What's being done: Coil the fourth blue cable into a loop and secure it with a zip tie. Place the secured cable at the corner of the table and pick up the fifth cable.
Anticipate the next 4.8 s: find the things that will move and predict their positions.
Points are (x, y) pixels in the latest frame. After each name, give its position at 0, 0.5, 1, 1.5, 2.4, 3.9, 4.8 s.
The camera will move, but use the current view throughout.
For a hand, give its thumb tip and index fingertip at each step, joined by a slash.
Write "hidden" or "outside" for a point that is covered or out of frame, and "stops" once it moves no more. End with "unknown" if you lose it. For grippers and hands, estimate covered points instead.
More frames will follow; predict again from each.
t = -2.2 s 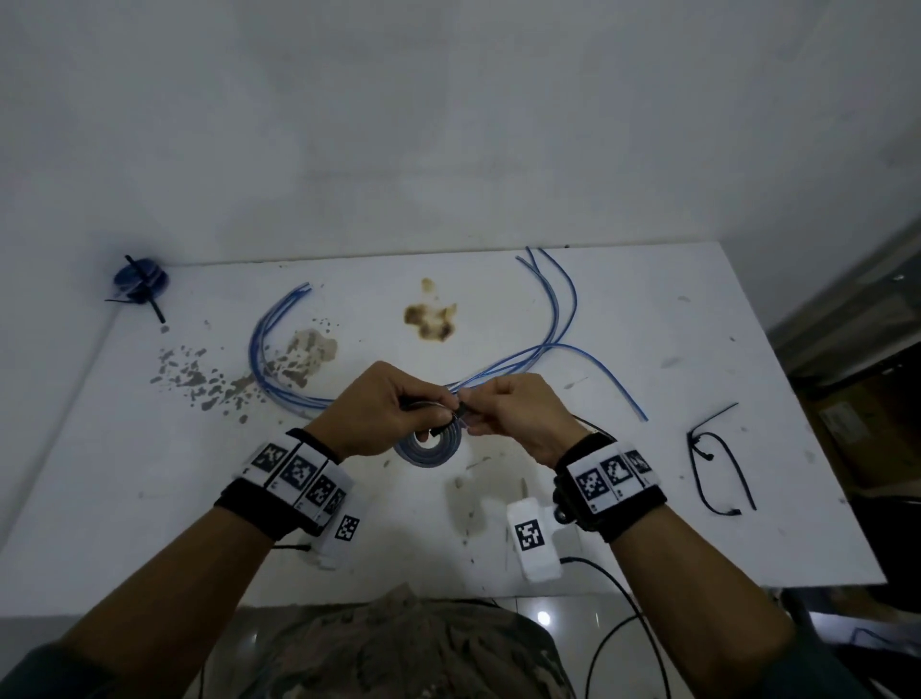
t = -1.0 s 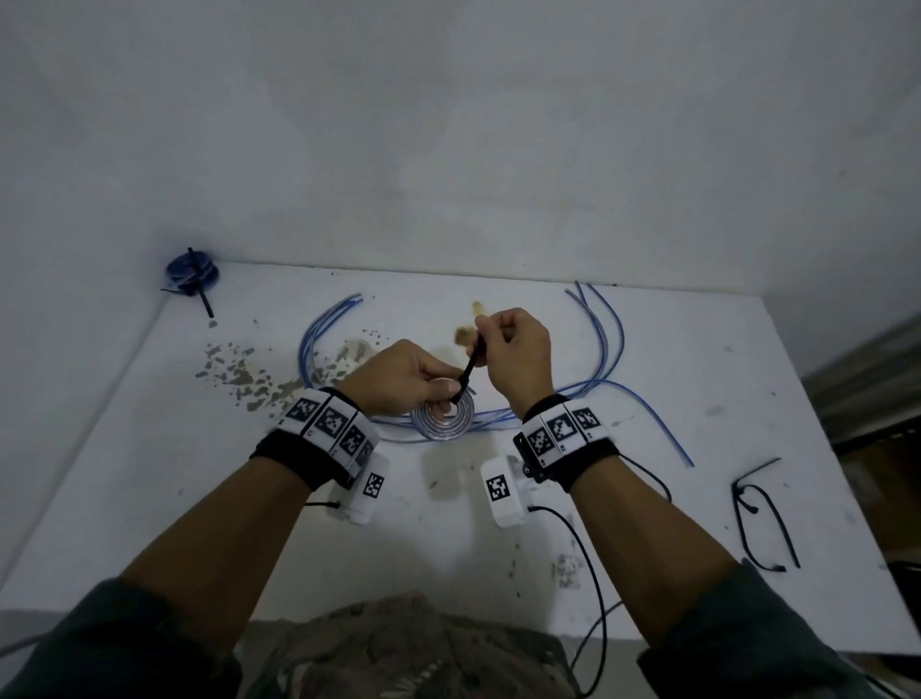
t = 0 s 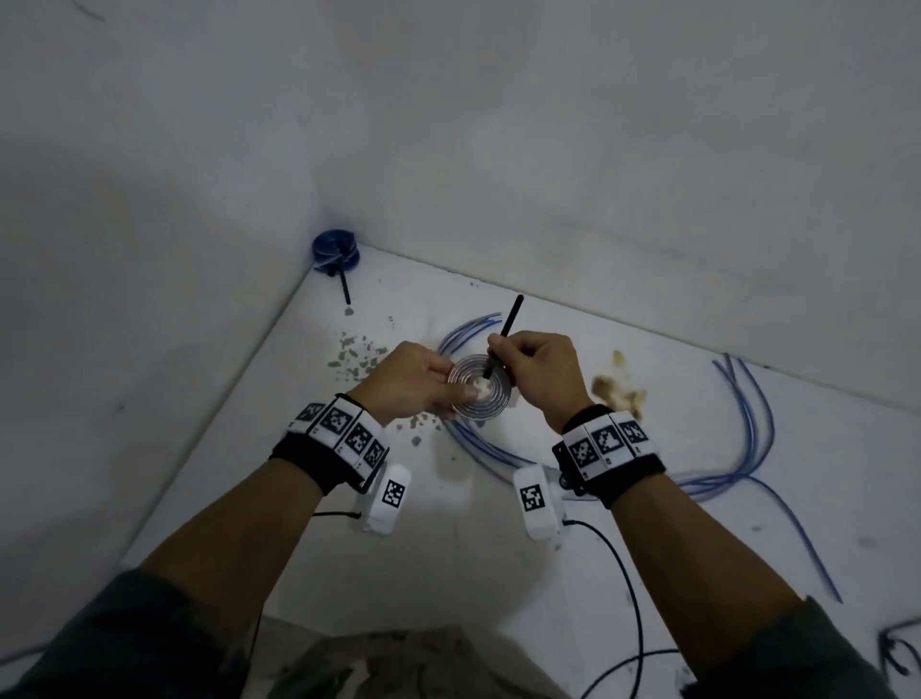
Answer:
coiled blue cable with black zip tie: (479, 386) (426, 358) (384, 340) (343, 249) (329, 236) (338, 248) (338, 248)
blue cable: hidden hidden hidden hidden hidden (509, 399) (803, 365)
left hand: (477, 393)/(474, 385) (437, 321)/(440, 315) (390, 322)/(393, 306) (333, 268)/(329, 242) (341, 364)/(331, 356) (446, 404)/(430, 375) (787, 448)/(788, 441)
right hand: (492, 336)/(493, 359) (437, 309)/(434, 320) (392, 288)/(393, 307) (363, 263)/(357, 275) (333, 255)/(338, 267) (510, 407)/(516, 417) (842, 375)/(822, 366)

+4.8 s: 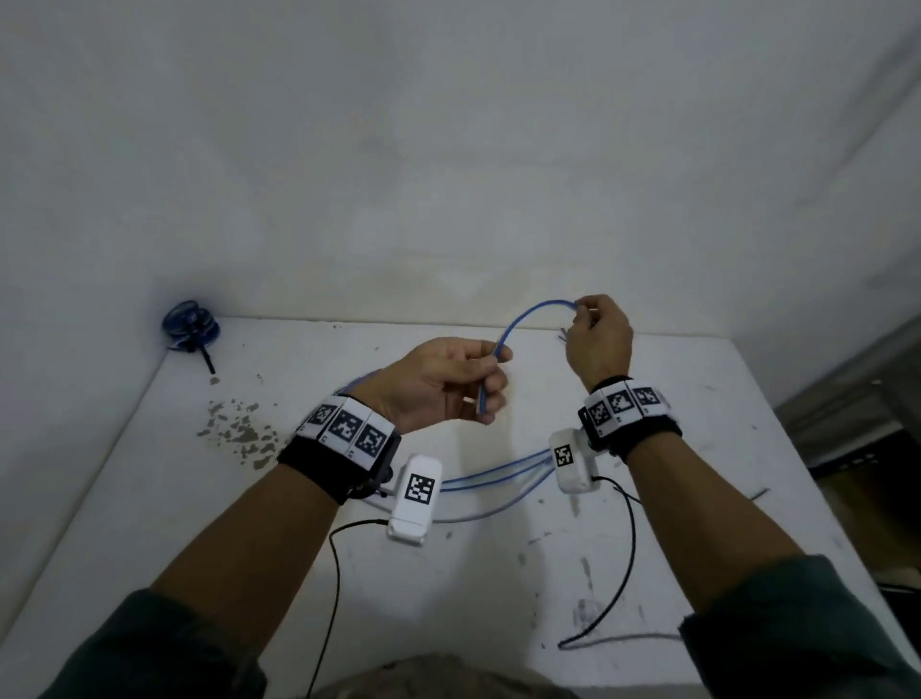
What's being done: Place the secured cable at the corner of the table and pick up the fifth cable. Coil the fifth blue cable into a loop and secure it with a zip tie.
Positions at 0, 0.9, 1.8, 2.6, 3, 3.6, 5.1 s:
blue cable: (535, 307) (520, 458) (453, 415) (471, 381) (461, 359) (458, 366) (443, 334)
left hand: (500, 363)/(511, 360) (474, 387)/(478, 400) (414, 375)/(406, 391) (436, 361)/(444, 385) (431, 353)/(446, 371) (439, 358)/(457, 365) (442, 326)/(447, 320)
right hand: (588, 310)/(578, 309) (526, 460)/(556, 464) (471, 407)/(503, 420) (493, 350)/(475, 353) (493, 363)/(492, 356) (474, 373)/(462, 366) (472, 323)/(459, 323)

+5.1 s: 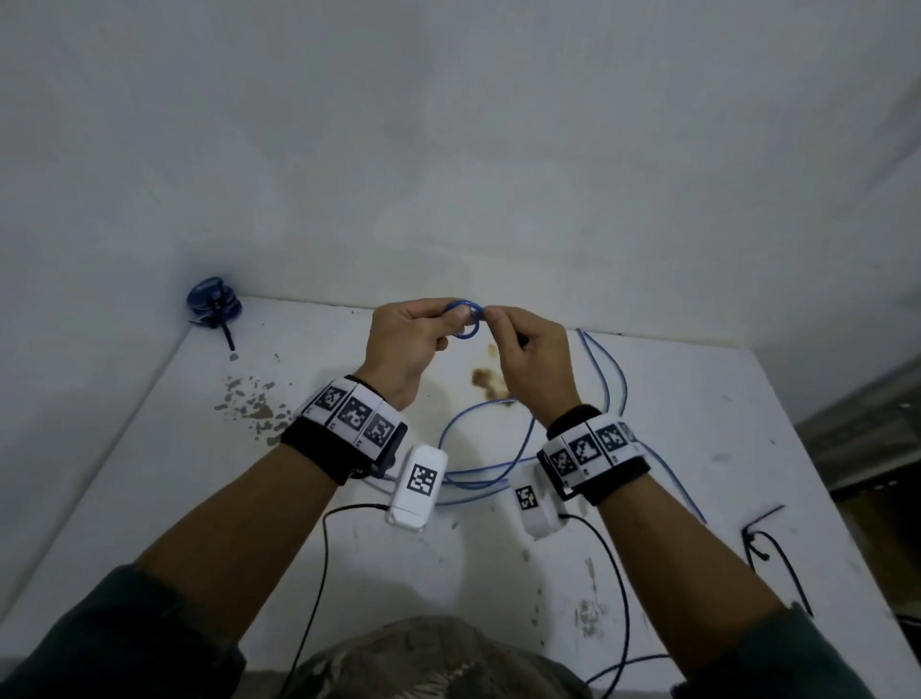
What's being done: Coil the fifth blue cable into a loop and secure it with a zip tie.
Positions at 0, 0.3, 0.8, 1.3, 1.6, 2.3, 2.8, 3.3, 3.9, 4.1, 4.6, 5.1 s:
blue cable: (463, 320) (460, 321) (468, 334) (476, 290) (476, 307) (475, 273) (480, 303) (492, 294) (492, 271) (503, 247) (499, 267) (514, 256)
left hand: (463, 311)/(468, 306) (459, 320)/(466, 315) (470, 334)/(473, 327) (468, 292)/(475, 282) (467, 290)/(471, 280) (474, 279)/(477, 268) (473, 299)/(473, 284) (487, 294)/(486, 286) (487, 255)/(496, 252) (496, 245)/(507, 239) (491, 242)/(501, 245) (503, 255)/(513, 248)
right hand: (493, 310)/(479, 311) (473, 331)/(459, 341) (478, 325)/(473, 329) (496, 277)/(480, 293) (478, 271)/(487, 303) (492, 250)/(487, 280) (526, 253)/(518, 281) (508, 271)/(506, 300) (506, 236)/(500, 270) (528, 213)/(496, 258) (504, 220)/(519, 270) (539, 219)/(516, 268)

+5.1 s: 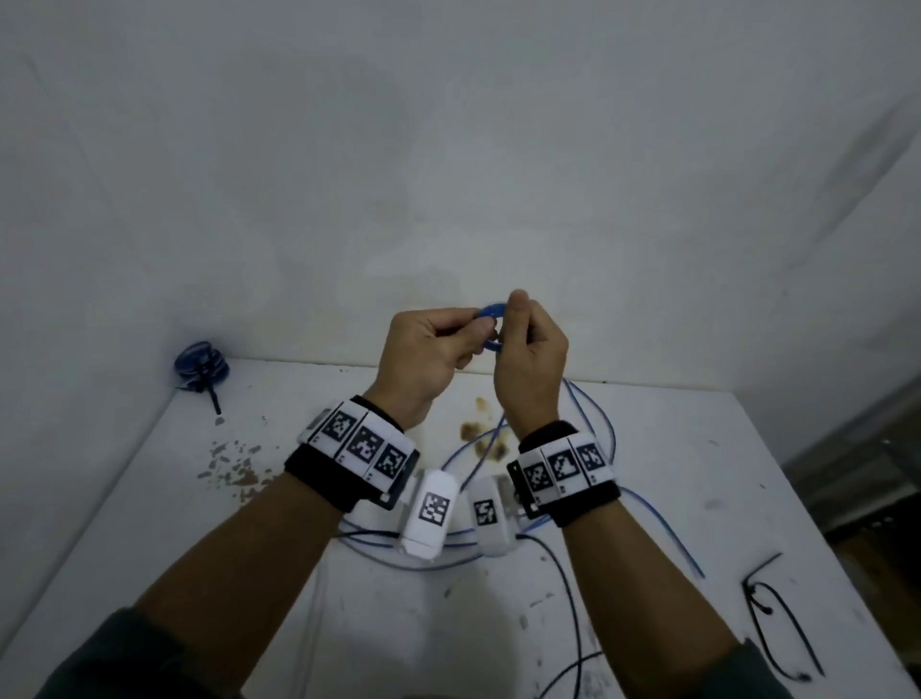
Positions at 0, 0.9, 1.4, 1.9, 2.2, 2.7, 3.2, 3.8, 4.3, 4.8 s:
blue cable: (494, 326) (485, 322) (478, 348) (491, 347) (482, 332) (479, 325) (479, 333) (487, 347) (481, 343) (484, 320)
left hand: (483, 325)/(492, 318) (481, 316)/(487, 308) (473, 341)/(479, 336) (483, 345)/(493, 345) (463, 320)/(478, 313) (470, 310)/(483, 310) (472, 323)/(479, 316) (474, 330)/(483, 323) (478, 333)/(487, 321) (478, 308)/(487, 301)
right hand: (515, 293)/(496, 337) (509, 286)/(487, 325) (479, 310)/(498, 344) (510, 329)/(503, 355) (491, 300)/(490, 334) (488, 292)/(484, 322) (490, 300)/(491, 331) (478, 309)/(481, 339) (489, 311)/(506, 351) (504, 313)/(492, 347)

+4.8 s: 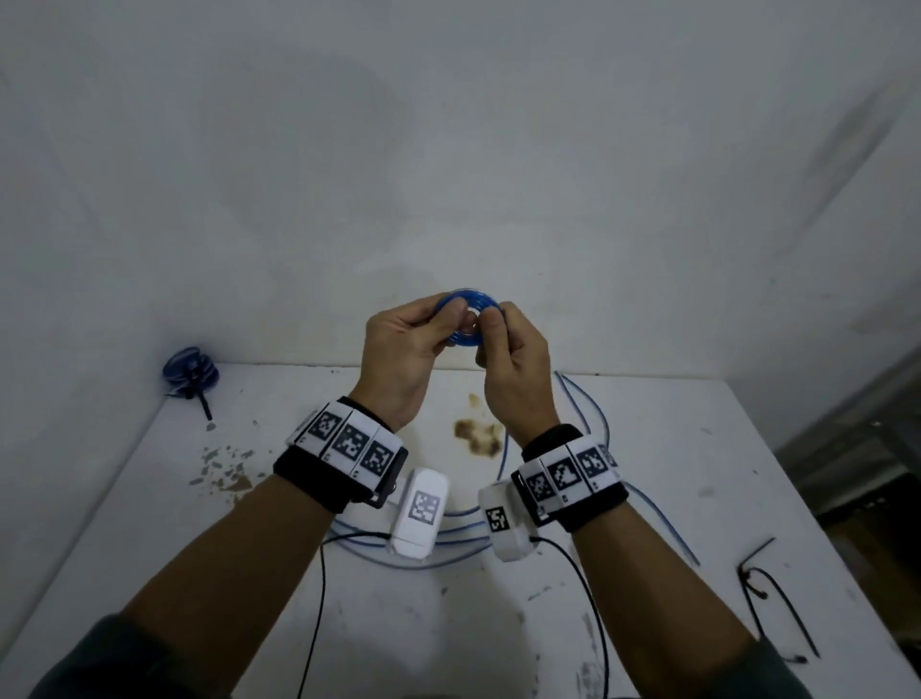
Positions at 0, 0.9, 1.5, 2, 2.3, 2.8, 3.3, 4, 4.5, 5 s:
blue cable: (468, 317) (465, 329) (452, 299) (447, 333) (457, 336) (456, 357) (461, 355) (451, 331) (451, 332) (465, 336)
left hand: (460, 305)/(470, 298) (470, 307)/(479, 304) (439, 273)/(460, 280) (455, 324)/(460, 315) (466, 321)/(471, 314) (444, 349)/(456, 343) (443, 350)/(453, 327) (444, 321)/(446, 304) (445, 326)/(452, 321) (455, 325)/(456, 308)
right hand: (487, 310)/(477, 344) (483, 302)/(484, 339) (475, 316)/(459, 322) (466, 299)/(458, 311) (479, 306)/(486, 343) (457, 346)/(461, 362) (465, 335)/(456, 342) (459, 293)/(453, 326) (457, 291)/(447, 311) (485, 304)/(466, 329)

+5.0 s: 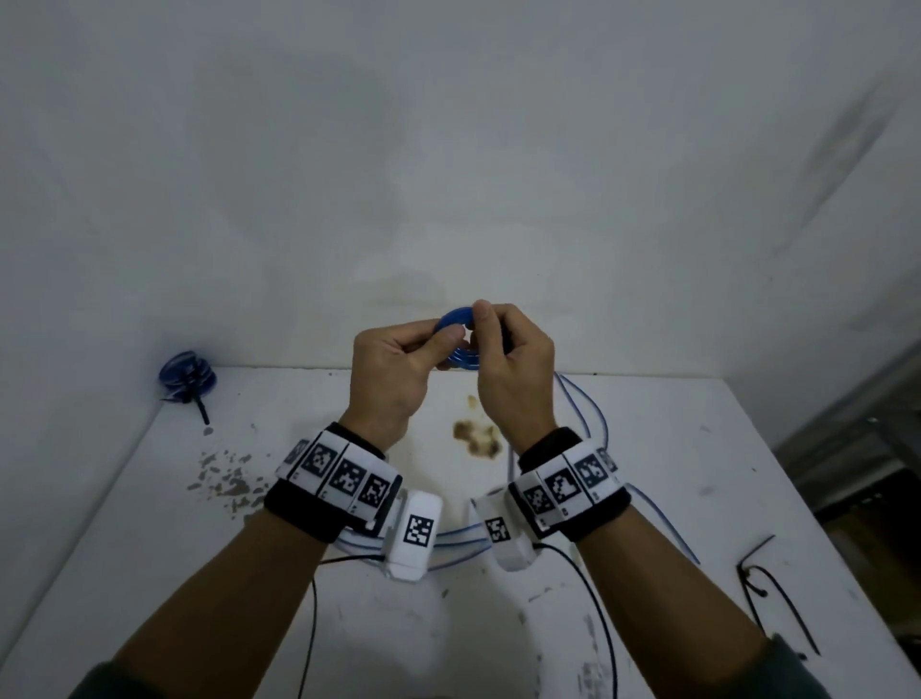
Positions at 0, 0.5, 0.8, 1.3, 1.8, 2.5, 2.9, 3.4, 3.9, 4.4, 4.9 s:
blue cable: (465, 339) (450, 345) (454, 345) (469, 327) (467, 328) (463, 374) (470, 393) (462, 381) (453, 382) (454, 376) (469, 333)
left hand: (454, 328)/(455, 311) (444, 340)/(453, 335) (447, 337)/(461, 334) (467, 331)/(475, 328) (453, 309)/(459, 301) (459, 345)/(464, 338) (457, 386)/(466, 388) (454, 373)/(458, 371) (444, 371)/(452, 373) (450, 367)/(458, 369) (463, 331)/(469, 338)
right hand: (484, 306)/(466, 332) (455, 307)/(459, 347) (476, 313)/(465, 350) (501, 312)/(480, 335) (478, 296)/(471, 335) (462, 334)/(486, 373) (459, 360)/(480, 390) (477, 341)/(464, 376) (454, 341)/(449, 362) (460, 318)/(466, 362) (478, 285)/(485, 330)

